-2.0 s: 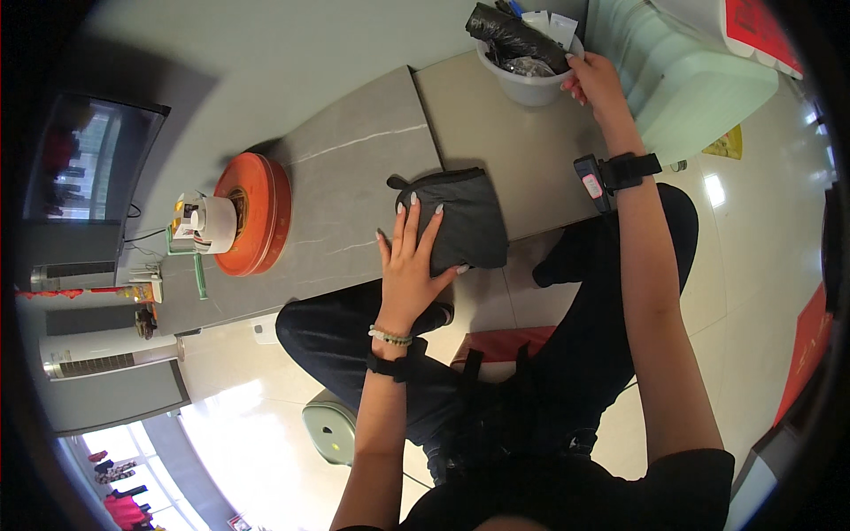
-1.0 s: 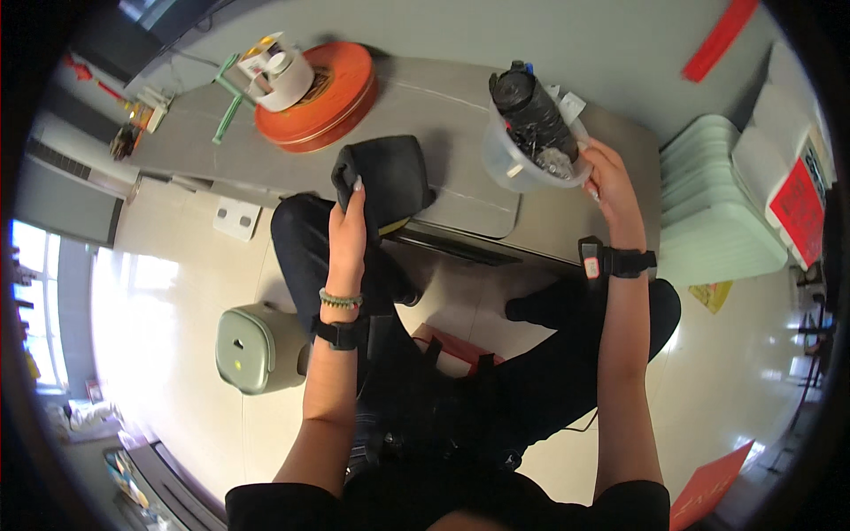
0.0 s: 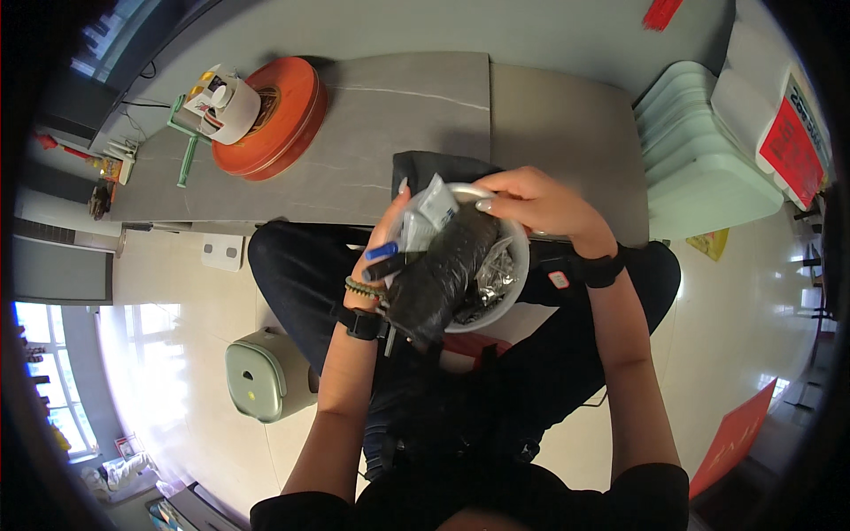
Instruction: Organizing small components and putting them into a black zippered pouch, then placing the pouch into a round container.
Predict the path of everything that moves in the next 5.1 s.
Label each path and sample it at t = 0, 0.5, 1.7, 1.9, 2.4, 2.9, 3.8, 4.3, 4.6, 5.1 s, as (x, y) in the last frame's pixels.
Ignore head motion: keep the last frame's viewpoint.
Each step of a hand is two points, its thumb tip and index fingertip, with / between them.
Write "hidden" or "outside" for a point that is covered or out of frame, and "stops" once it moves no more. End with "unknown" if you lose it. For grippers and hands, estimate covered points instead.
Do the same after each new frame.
dark gray cleaning cloth: (432, 173) (351, 184) (354, 151) (355, 152) (352, 155) (355, 154) (359, 154) (378, 164) (374, 158) (369, 174)
translucent plastic tub with black bag roll and pens: (454, 263) (446, 182) (451, 160) (451, 160) (451, 160) (451, 160) (451, 160) (469, 157) (461, 177) (445, 149)
white 'Happy Every Day' packet: (436, 202) (471, 124) (510, 112) (535, 94) (585, 129) (576, 198) (492, 115) (516, 121) (513, 145) (503, 128)
left hand: (399, 188)/(438, 200) (352, 198)/(371, 177) (329, 148)/(369, 144) (331, 147)/(372, 143) (327, 146)/(364, 139) (332, 146)/(368, 144) (339, 145)/(376, 146) (383, 176)/(409, 169) (379, 178)/(409, 171) (381, 188)/(415, 197)
right hand: (488, 203)/(474, 202) (501, 164)/(493, 160) (530, 107)/(537, 107) (565, 87)/(566, 96) (561, 129)/(549, 122) (539, 186)/(525, 167) (517, 123)/(509, 103) (526, 150)/(527, 131) (519, 182)/(524, 163) (505, 163)/(513, 143)

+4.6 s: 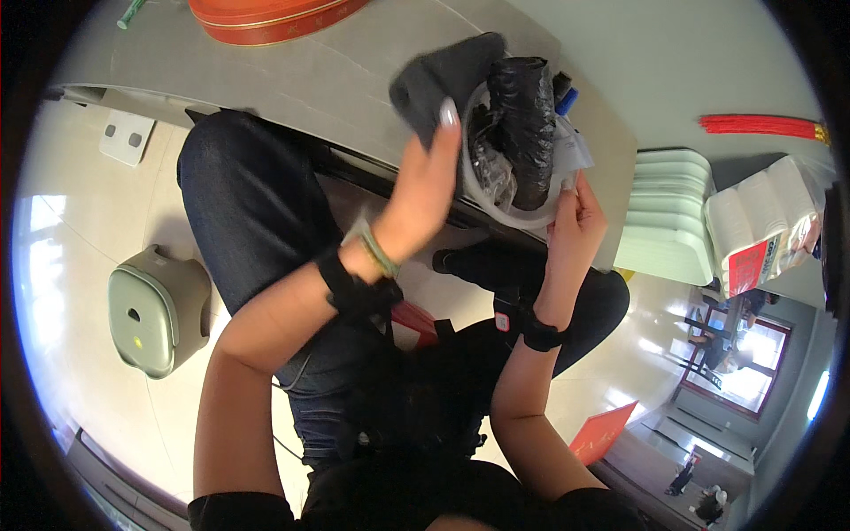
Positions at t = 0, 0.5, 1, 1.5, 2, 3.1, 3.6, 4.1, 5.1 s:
dark gray cleaning cloth: (441, 85) (429, 102) (411, 63) (424, 80) (441, 61) (424, 74) (433, 66) (432, 68) (424, 82)
translucent plastic tub with black bag roll and pens: (521, 157) (520, 120) (504, 115) (518, 120) (502, 146) (514, 123) (517, 124) (511, 127) (521, 115)
white 'Happy Every Day' packet: (574, 151) (573, 130) (549, 140) (552, 153) (540, 184) (514, 162) (516, 164) (506, 168) (494, 89)
left hand: (449, 115)/(466, 120) (450, 130)/(467, 155) (398, 63)/(435, 81) (441, 104)/(461, 120) (425, 68)/(457, 82) (428, 80)/(446, 100) (433, 73)/(454, 90) (433, 77)/(454, 89) (431, 84)/(447, 103)
right hand: (567, 188)/(570, 170) (561, 163)/(569, 146) (586, 147)/(572, 130) (564, 148)/(559, 133) (555, 180)/(553, 159) (589, 157)/(580, 141) (591, 153)/(580, 148) (554, 191)/(560, 152) (604, 153)/(585, 144)

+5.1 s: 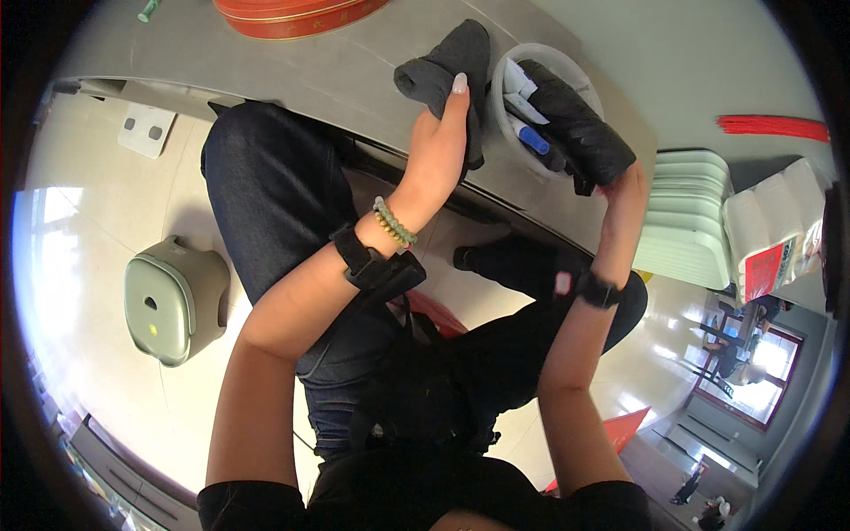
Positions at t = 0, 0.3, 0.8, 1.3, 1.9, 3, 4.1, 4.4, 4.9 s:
dark gray cleaning cloth: (449, 77) (463, 74) (491, 129) (486, 85) (519, 146) (491, 113) (446, 107) (468, 113) outside
translucent plastic tub with black bag roll and pens: (546, 112) (554, 116) (563, 102) (552, 137) (593, 121) outside outside stops
white 'Happy Every Day' packet: (518, 85) (528, 84) (544, 52) (585, 84) (643, 77) outside hidden hidden hidden
left hand: (456, 78)/(472, 98) (473, 82)/(479, 101) (522, 173)/(515, 162) (463, 69)/(495, 74) (511, 111)/(544, 123) (464, 87)/(492, 93) (437, 171)/(467, 119) (453, 170)/(480, 127) (425, 43)/(456, 10)
right hand: (627, 153)/(609, 143) (596, 107)/(584, 97) (608, 126)/(595, 122) (611, 135)/(604, 123) (599, 162)/(598, 141) outside (489, 170)/(501, 132) (460, 169)/(483, 122) (438, 25)/outside

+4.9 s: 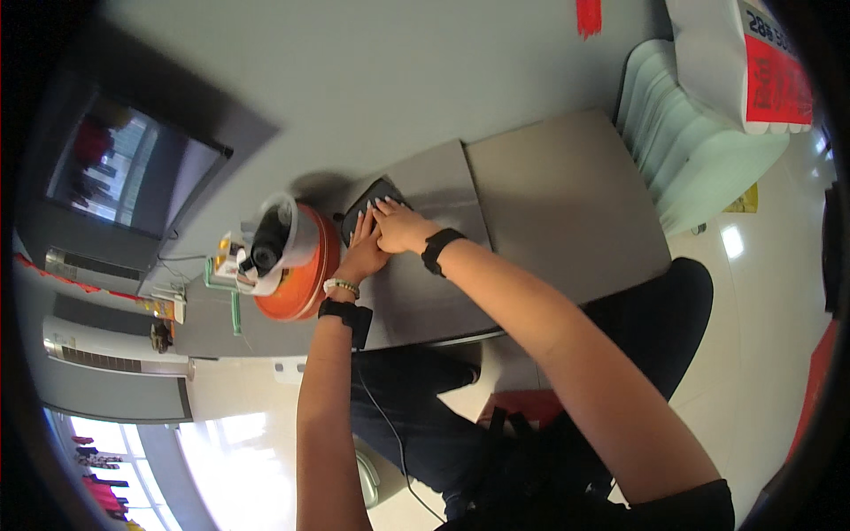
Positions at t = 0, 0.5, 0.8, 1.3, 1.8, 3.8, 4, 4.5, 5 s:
dark gray cleaning cloth: (375, 210) (431, 159) (446, 203) (375, 319) (418, 304) (509, 357) (545, 353) (560, 300) (542, 252)
left hand: (394, 246)/(388, 208) (454, 197)/(449, 160) (475, 242)/(472, 202) (403, 366)/(384, 320) (430, 339)/(425, 302) (266, 341)/(268, 318) (435, 344)/(447, 300) (545, 340)/(551, 298) (543, 288)/(534, 248)
right hand: (384, 235)/(378, 205) (449, 176)/(439, 153) (473, 228)/(464, 195) (398, 349)/(374, 318) (431, 331)/(424, 295) (537, 350)/(523, 326) (578, 347)/(566, 326) (587, 336)/(570, 295) (572, 286)/(552, 253)

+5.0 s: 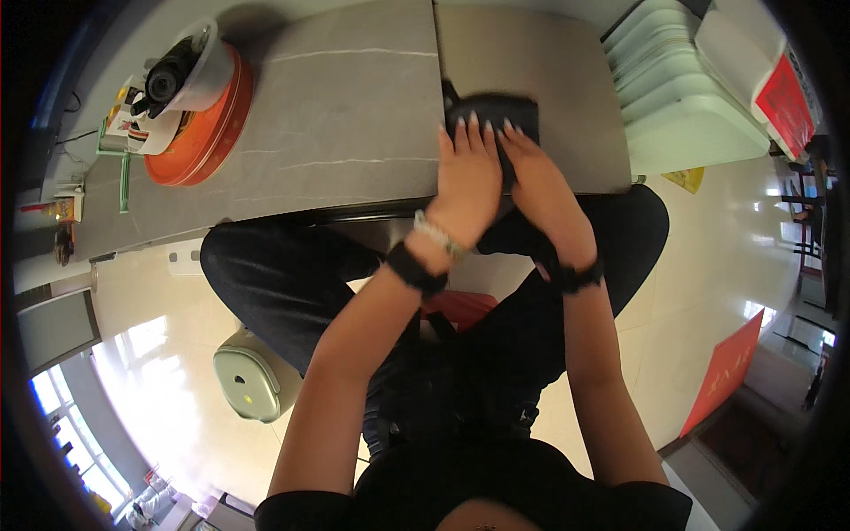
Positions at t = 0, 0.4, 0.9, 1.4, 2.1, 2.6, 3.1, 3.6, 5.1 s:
dark gray cleaning cloth: (493, 130) (489, 109) (471, 25) (468, 26) (464, 28) (477, 29) (547, 66) (531, 121) (542, 27)
left hand: (484, 170)/(484, 123) (483, 154)/(480, 104) (478, 62)/(460, 23) (476, 65)/(459, 25) unknown
right hand: (520, 176)/(506, 133) (524, 146)/(496, 110) (499, 51)/(471, 23) (496, 52)/(467, 28) (487, 33)/(460, 15) (519, 33)/(488, 5) (595, 90)/(558, 59) (561, 149)/(547, 111) (568, 35)/(548, 11)

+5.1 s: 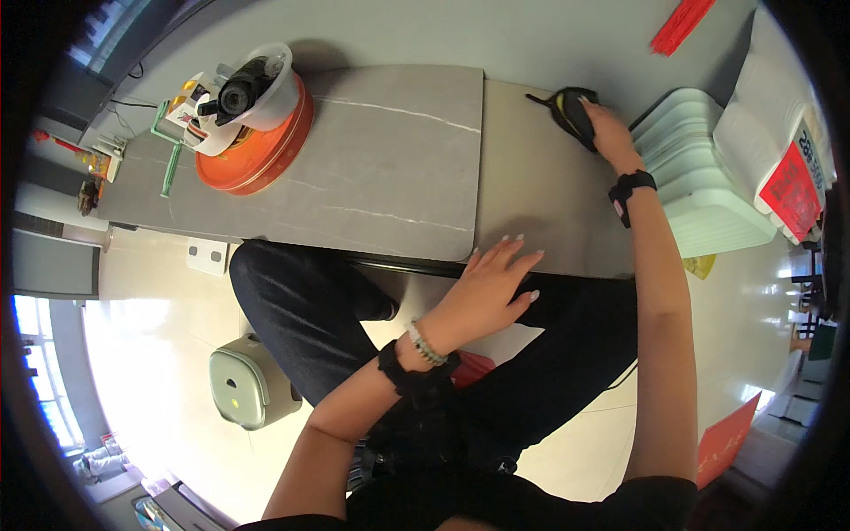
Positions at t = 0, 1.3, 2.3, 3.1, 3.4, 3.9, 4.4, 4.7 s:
dark gray cleaning cloth: (576, 114) (591, 242) (515, 341) (526, 242) (479, 251) (534, 254) (533, 240) (545, 194)
left hand: (532, 295)/(540, 253) (584, 268)/(595, 236) (508, 300)/(514, 285) (500, 264)/(539, 237) (441, 290)/(462, 274) (499, 276)/(519, 264) (524, 269)/(526, 254) (529, 225)/(539, 198)
right hand: (599, 124)/(584, 99) (593, 286)/(598, 249) (552, 304)/(545, 289) (568, 283)/(573, 258) (478, 300)/(481, 275) (540, 289)/(540, 268) (544, 285)/(543, 259) (557, 234)/(552, 196)

